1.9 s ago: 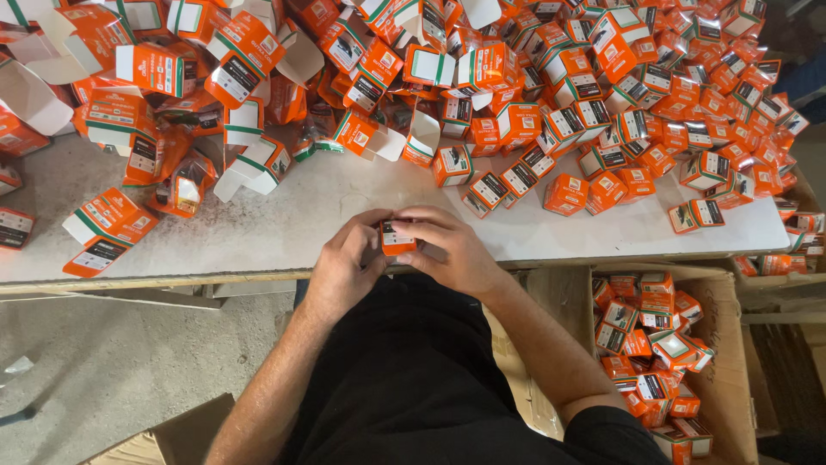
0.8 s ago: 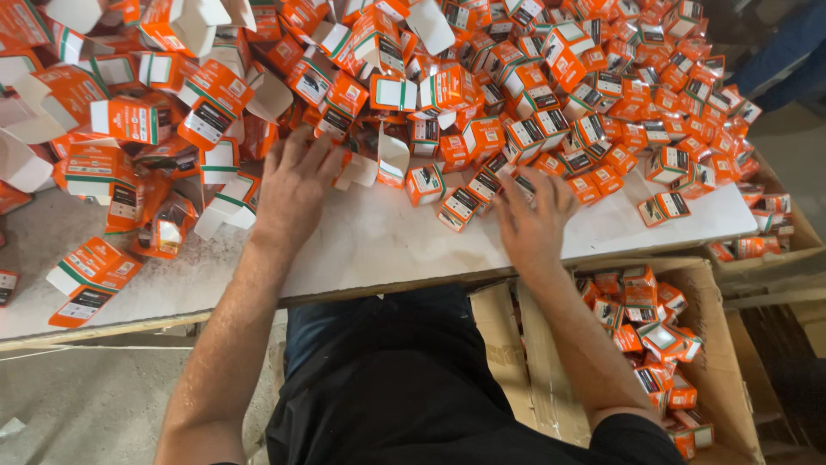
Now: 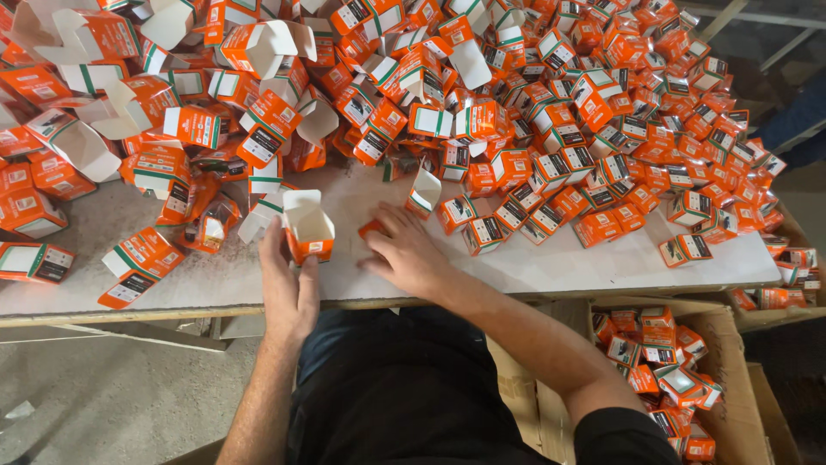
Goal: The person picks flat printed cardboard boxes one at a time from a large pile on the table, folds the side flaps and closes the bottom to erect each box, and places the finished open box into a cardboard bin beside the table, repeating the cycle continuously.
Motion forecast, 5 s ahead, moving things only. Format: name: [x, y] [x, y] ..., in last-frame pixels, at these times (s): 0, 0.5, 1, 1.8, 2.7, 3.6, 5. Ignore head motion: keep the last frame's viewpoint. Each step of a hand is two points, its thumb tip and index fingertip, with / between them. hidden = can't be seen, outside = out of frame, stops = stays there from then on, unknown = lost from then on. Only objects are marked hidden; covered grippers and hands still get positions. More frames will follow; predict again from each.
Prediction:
small orange printed box: [310, 232] [386, 254] [402, 265] [396, 257] [397, 257] [403, 252] [518, 265]
orange and green plastic packet: [374, 230] [430, 269] [438, 266] [431, 248] [399, 267] hidden hidden
left hand: [313, 259]/[275, 219] [375, 283]/[376, 245] [382, 288]/[385, 263] [400, 285]/[389, 237] [401, 287]/[390, 252] [398, 282]/[397, 259] [398, 288]/[390, 259]
right hand: [362, 265]/[368, 239] [430, 247]/[426, 240] [422, 256]/[420, 238] [426, 266]/[448, 241] [405, 258]/[402, 250] [403, 284]/[403, 252] [510, 279]/[519, 255]

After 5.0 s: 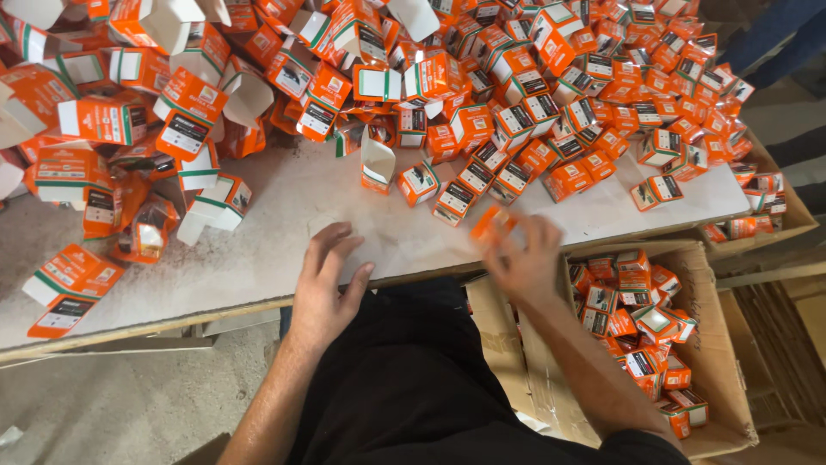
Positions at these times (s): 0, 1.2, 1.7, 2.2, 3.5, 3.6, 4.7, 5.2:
small orange printed box: [493, 226] [514, 190] stops
small orange printed box: [377, 165] [313, 226] [335, 234] [370, 257] [373, 241] [373, 240] [382, 249] [377, 249]
orange and green plastic packet: hidden [375, 244] [391, 246] [408, 248] [377, 244] [376, 246] hidden hidden
left hand: [373, 265]/[361, 237] [332, 248]/[305, 225] [346, 263]/[320, 226] [350, 279]/[350, 262] [379, 270]/[364, 234] [379, 273]/[362, 237] [378, 269]/[354, 247] [369, 275]/[369, 261]
right hand: [488, 239]/[493, 214] [368, 259]/[377, 245] [373, 211]/[361, 204] [385, 242]/[384, 234] [377, 246]/[377, 227] [379, 253]/[379, 230] [390, 264]/[381, 241] [387, 272]/[379, 248]

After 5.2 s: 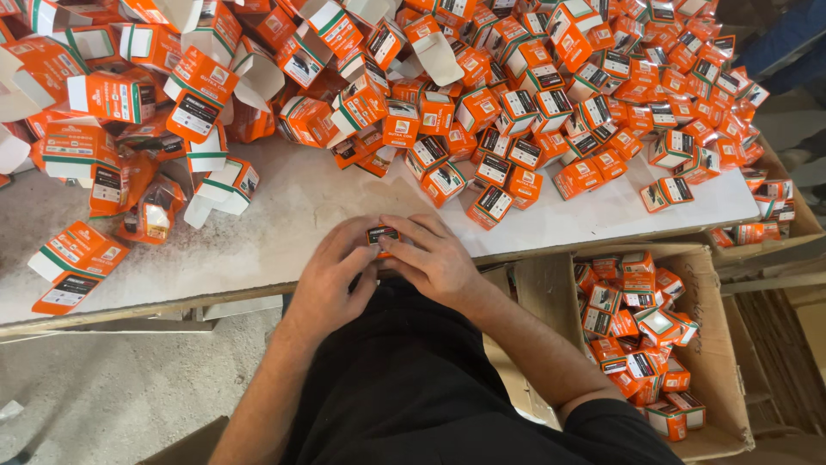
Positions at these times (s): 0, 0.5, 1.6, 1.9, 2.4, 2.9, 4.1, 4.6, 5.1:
small orange printed box: [382, 240] [503, 187] hidden hidden hidden hidden hidden hidden hidden
small orange printed box: [443, 183] [445, 182] [316, 233] [317, 229] [367, 236] [380, 241] [383, 234] [382, 228] [389, 224]
orange and green plastic packet: hidden hidden [385, 217] [384, 214] hidden hidden [392, 239] [384, 227] hidden
left hand: [373, 266]/[373, 252] [437, 216]/[447, 173] [348, 252]/[316, 241] [346, 255]/[315, 233] [376, 263]/[350, 232] [362, 261]/[355, 251] [392, 262]/[381, 230] [388, 261]/[380, 238] [389, 255]/[389, 225]
right hand: [390, 264]/[384, 240] [512, 206]/[517, 198] [398, 202]/[379, 177] [364, 256]/[363, 204] [411, 216]/[402, 206] [394, 219]/[392, 204] [400, 234]/[388, 214] [393, 240]/[391, 226] [403, 236]/[410, 206]

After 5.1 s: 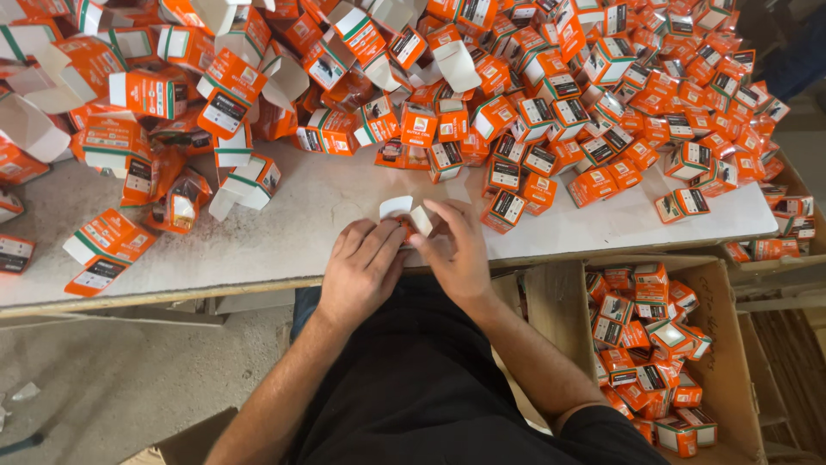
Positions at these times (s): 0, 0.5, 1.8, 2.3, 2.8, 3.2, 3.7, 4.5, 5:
small orange printed box: [404, 223] [395, 226] [400, 230] [658, 31] hidden hidden hidden hidden hidden
small orange printed box: hidden hidden hidden hidden outside [312, 264] [310, 227] [393, 227] [393, 227]
orange and green plastic packet: [401, 156] [401, 156] [401, 156] [401, 156] [401, 156] [395, 180] [389, 203] [431, 221] [427, 219]
left hand: [400, 256]/[401, 227] [390, 255]/[395, 235] [474, 360]/[496, 345] unknown
right hand: [415, 239]/[423, 209] [401, 239]/[405, 214] [403, 250]/[396, 231] [650, 44]/[668, 19] [569, 39]/[561, 25] [385, 192]/[383, 171] [400, 200]/[381, 174] [413, 221]/[419, 195] [411, 209]/[411, 197]

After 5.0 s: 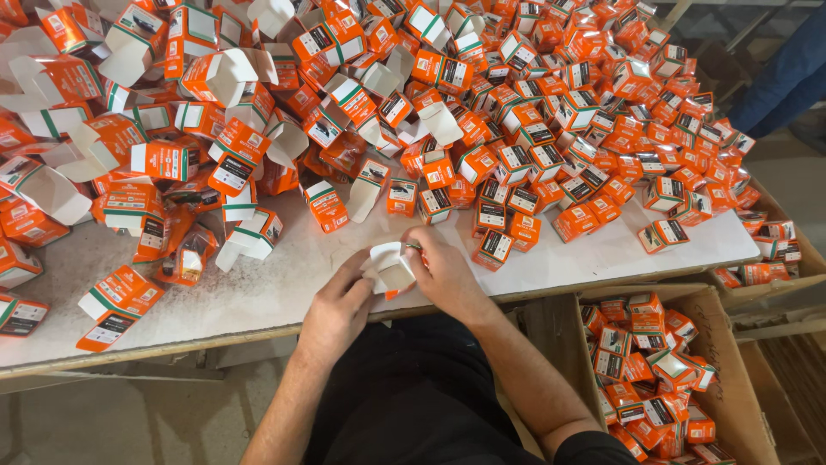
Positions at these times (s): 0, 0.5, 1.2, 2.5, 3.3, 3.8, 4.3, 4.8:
small orange printed box: [391, 270] [390, 267] [394, 270] [399, 274] [399, 283] [444, 253] hidden hidden
orange and green plastic packet: [423, 260] [434, 278] [394, 277] hidden hidden hidden hidden hidden
left hand: [373, 293]/[369, 285] [393, 288]/[376, 251] [396, 296]/[389, 262] [398, 304]/[390, 284] [396, 308]/[388, 281] [350, 239]/[353, 221] [335, 136]/[338, 121] [371, 212]/[373, 196]
right hand: [408, 251]/[408, 240] [425, 291]/[434, 246] [408, 295]/[401, 261] [410, 294]/[400, 268] [401, 294]/[397, 275] [450, 271]/[446, 250] [595, 129]/[597, 108] [378, 301]/[382, 266]

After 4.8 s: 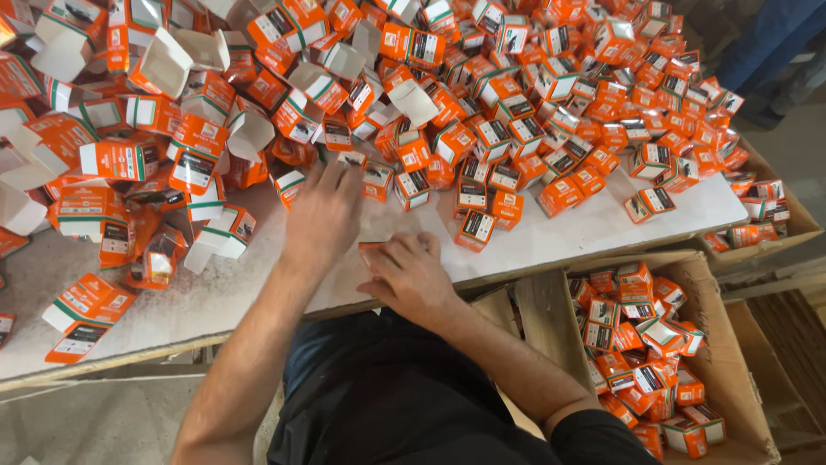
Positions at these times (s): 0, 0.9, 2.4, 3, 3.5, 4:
small orange printed box: [348, 165] [382, 261] [386, 262] [387, 254] [389, 268] [386, 263]
orange and green plastic packet: [374, 253] [421, 257] [389, 266] [390, 258] hidden hidden
left hand: [353, 197]/[354, 180] [359, 297]/[374, 260] [393, 291]/[377, 257] [386, 283]/[381, 255] [384, 289]/[375, 270] [389, 287]/[375, 264]
right hand: [367, 288]/[368, 252] [397, 251]/[394, 236] [405, 268]/[396, 254] [407, 284]/[402, 240] [401, 274]/[390, 242] [396, 277]/[385, 261]

